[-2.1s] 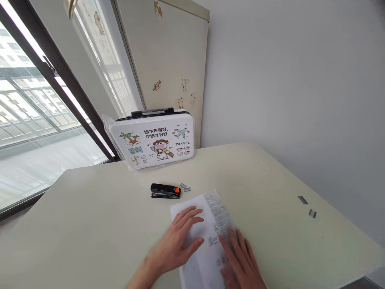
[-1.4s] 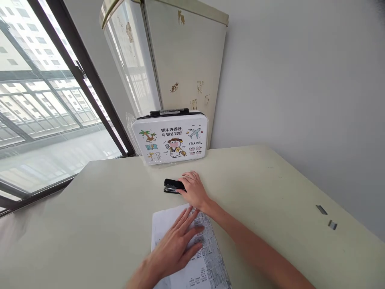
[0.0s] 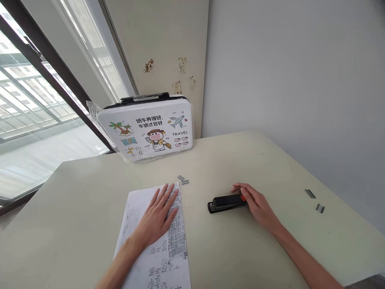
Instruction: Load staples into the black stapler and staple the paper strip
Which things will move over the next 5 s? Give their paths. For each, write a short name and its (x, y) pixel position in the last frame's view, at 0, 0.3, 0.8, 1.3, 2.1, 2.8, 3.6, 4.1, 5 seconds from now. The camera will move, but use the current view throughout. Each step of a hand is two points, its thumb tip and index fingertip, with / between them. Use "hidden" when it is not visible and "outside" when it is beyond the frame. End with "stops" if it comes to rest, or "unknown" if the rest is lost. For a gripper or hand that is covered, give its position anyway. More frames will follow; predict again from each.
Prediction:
silver staple strip: (185, 182) (185, 182) (185, 182) (185, 182) (190, 194) (196, 200) (203, 207) (200, 208) hidden
left hand: (177, 211)/(181, 191) (193, 209)/(197, 197) (215, 208)/(215, 204) (195, 203)/(193, 193) (190, 188)/(195, 191) (195, 193)/(202, 198) (207, 208)/(214, 205) (200, 213)/(202, 205) (220, 204)/(214, 202)
right hand: (242, 188)/(233, 188) (241, 189)/(233, 189) (233, 201)/(229, 195) (230, 205)/(229, 200) (230, 205)/(229, 199) (230, 205)/(229, 199) (230, 205)/(229, 199) stops

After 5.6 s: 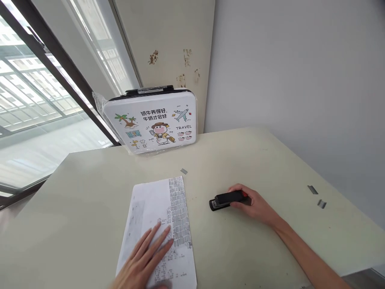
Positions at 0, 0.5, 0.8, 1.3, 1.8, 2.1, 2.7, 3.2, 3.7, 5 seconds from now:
black stapler: (229, 200) (232, 231) (232, 236) (228, 238) (223, 237) (222, 237) (221, 238) (224, 238) (222, 239) (226, 238)
printed white paper: (158, 231) (165, 239) (169, 243) (180, 232) (183, 228) stops
right hand: (231, 202)/(229, 196) (234, 234)/(232, 227) (234, 234)/(230, 226) (212, 212)/(207, 204) (206, 213)/(206, 203) (205, 213)/(206, 204) (205, 213)/(206, 204) (209, 211)/(207, 205) (208, 212)/(207, 204) (216, 220)/(208, 206)

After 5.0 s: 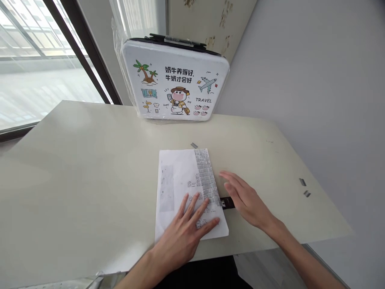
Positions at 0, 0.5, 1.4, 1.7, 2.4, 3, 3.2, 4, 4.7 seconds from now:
black stapler: (232, 202) (251, 202) (288, 201) (274, 193) (205, 160) (202, 160) (203, 160) (203, 163) (209, 154)
printed white paper: (188, 191) (185, 197) (267, 172) stops
left hand: (192, 231)/(220, 219) (170, 225)/(177, 197) (260, 196)/(258, 176) (245, 184)/(250, 172) (178, 146)/(181, 149) (162, 140)/(164, 141) (165, 139)/(170, 143) (174, 150)/(182, 149) (187, 155)/(187, 145)
right hand: (225, 187)/(217, 176) (256, 209)/(251, 198) (293, 206)/(294, 201) (279, 197)/(276, 190) (207, 158)/(202, 154) (219, 150)/(210, 152) (207, 159)/(206, 159) (207, 167)/(196, 167) (215, 160)/(210, 151)

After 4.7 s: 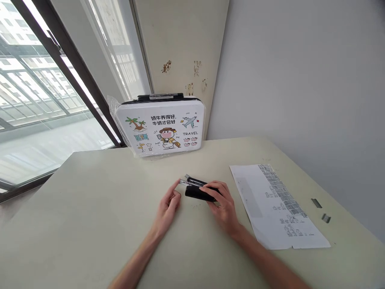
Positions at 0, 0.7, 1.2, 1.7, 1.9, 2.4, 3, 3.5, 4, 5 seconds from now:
black stapler: (202, 190) (202, 174) (196, 169) stops
printed white paper: (273, 203) (273, 203) (273, 203) (273, 203) (273, 203) (273, 203) (273, 203) (273, 203) (273, 203) (243, 243)
silver staple strip: (172, 198) (171, 200) (176, 202) (236, 196) (295, 196) (316, 206) stops
left hand: (180, 194)/(181, 181) (169, 188)/(175, 186) (171, 187)/(184, 183) (171, 185)/(183, 186) (173, 186)/(182, 187) (177, 186)/(182, 187) (180, 198)/(166, 205) (181, 193)/(171, 200) (181, 193)/(172, 200) unknown
right hand: (210, 196)/(200, 188) (203, 176)/(204, 169) (181, 202)/(177, 196) (239, 200)/(236, 196) (297, 201)/(295, 197) (310, 205)/(311, 203) (203, 211)/(212, 223) (201, 211)/(209, 222) (202, 212)/(209, 225) (230, 241)/(230, 213)

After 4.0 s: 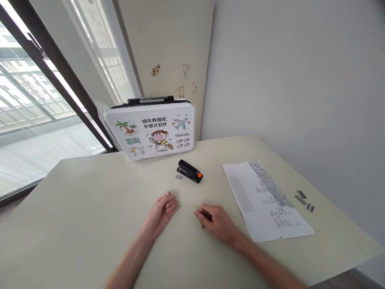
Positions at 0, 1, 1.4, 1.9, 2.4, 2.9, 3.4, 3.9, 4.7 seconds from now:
black stapler: (189, 171) (189, 171) (189, 171) (201, 174) (225, 208) stops
printed white paper: (262, 198) (237, 239) (182, 249) (175, 250) (162, 238) stops
right hand: (196, 213)/(204, 225) (225, 239)/(224, 212) (195, 215)/(190, 203) (205, 177)/(205, 174) (232, 208)/(227, 203) (236, 206)/(228, 200) (241, 198)/(230, 193) (233, 207)/(228, 194) (230, 211)/(228, 202)

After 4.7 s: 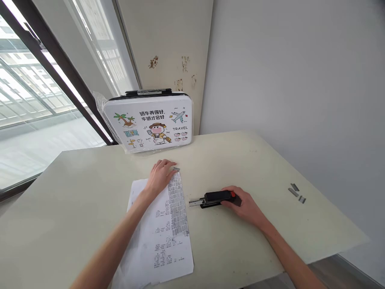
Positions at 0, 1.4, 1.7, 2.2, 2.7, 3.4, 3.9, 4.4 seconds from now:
black stapler: (220, 198) (221, 198) (221, 198) (220, 198) (220, 198) (222, 195) (221, 194) (219, 208)
silver staple strip: (176, 169) (193, 202) (193, 202) (193, 202) (194, 205) hidden hidden hidden
left hand: (178, 169)/(177, 168) (196, 203)/(196, 201) (195, 203)/(195, 201) (196, 204)/(195, 202) (191, 207)/(194, 204) (210, 202)/(203, 192) (210, 201)/(202, 190) (171, 284)/(178, 237)
right hand: (223, 201)/(221, 193) (223, 200)/(222, 193) (223, 199)/(221, 193) (223, 200)/(222, 194) (223, 200)/(222, 193) (223, 198)/(223, 193) (223, 198)/(221, 193) (222, 211)/(219, 205)

